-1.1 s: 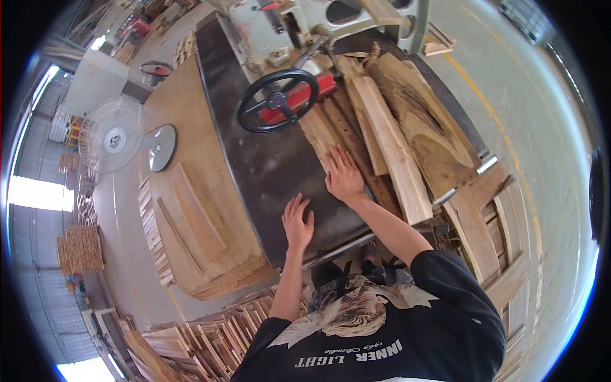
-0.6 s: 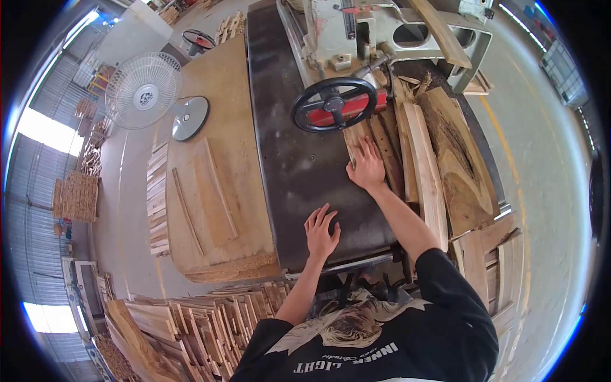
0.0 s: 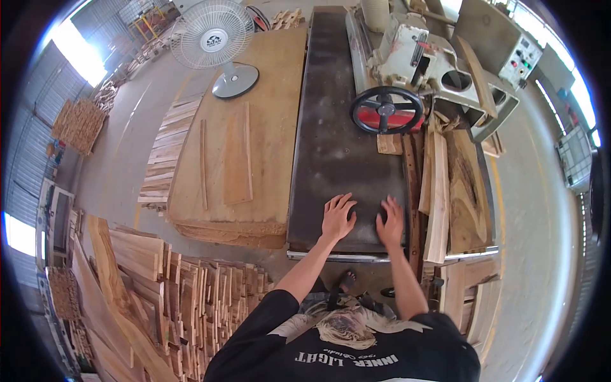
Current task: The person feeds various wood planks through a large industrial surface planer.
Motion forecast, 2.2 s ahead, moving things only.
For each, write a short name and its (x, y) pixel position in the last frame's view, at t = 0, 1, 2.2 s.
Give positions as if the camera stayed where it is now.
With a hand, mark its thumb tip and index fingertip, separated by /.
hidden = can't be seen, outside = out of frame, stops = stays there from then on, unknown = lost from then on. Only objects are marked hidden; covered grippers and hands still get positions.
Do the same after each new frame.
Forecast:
right hand: (379, 216)/(384, 202) (365, 287)/(361, 286) (332, 225)/(327, 210)

